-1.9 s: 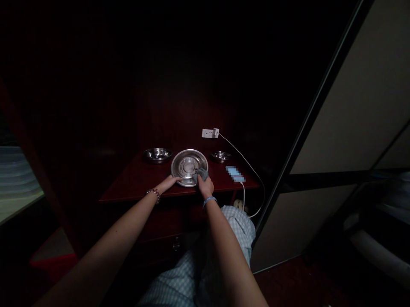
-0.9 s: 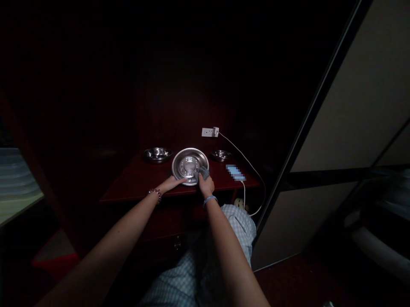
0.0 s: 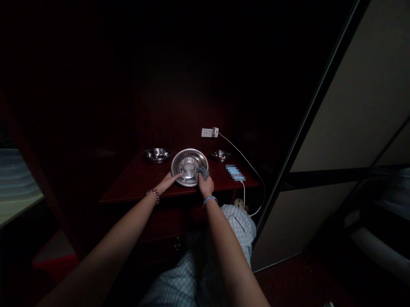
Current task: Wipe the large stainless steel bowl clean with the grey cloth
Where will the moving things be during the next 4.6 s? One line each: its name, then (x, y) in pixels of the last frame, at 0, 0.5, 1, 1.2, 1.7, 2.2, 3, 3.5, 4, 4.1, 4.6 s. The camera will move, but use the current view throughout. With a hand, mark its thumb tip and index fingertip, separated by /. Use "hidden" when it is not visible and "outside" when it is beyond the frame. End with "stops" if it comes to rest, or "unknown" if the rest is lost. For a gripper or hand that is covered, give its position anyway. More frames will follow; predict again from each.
left hand: (183, 173)/(182, 168) (187, 177)/(185, 170) (182, 175)/(182, 171) (181, 174)/(181, 171) (187, 178)/(186, 171) (184, 177)/(185, 173) (181, 169)/(182, 168) (186, 178)/(186, 173) (181, 174)/(182, 169) (182, 173)/(183, 169) (187, 177)/(187, 174)

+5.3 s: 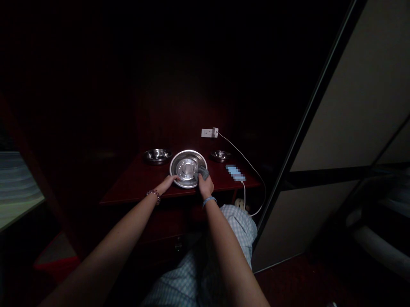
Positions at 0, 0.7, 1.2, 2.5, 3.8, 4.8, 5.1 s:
grey cloth: (202, 173) (203, 174) (203, 173) (201, 174) (202, 171) (196, 163) (192, 174)
right hand: (200, 174)/(202, 174) (200, 174)/(202, 175) (200, 174)/(202, 174) (199, 175)/(200, 175) (200, 174)/(201, 173) (192, 167)/(192, 160) (185, 180)/(183, 169)

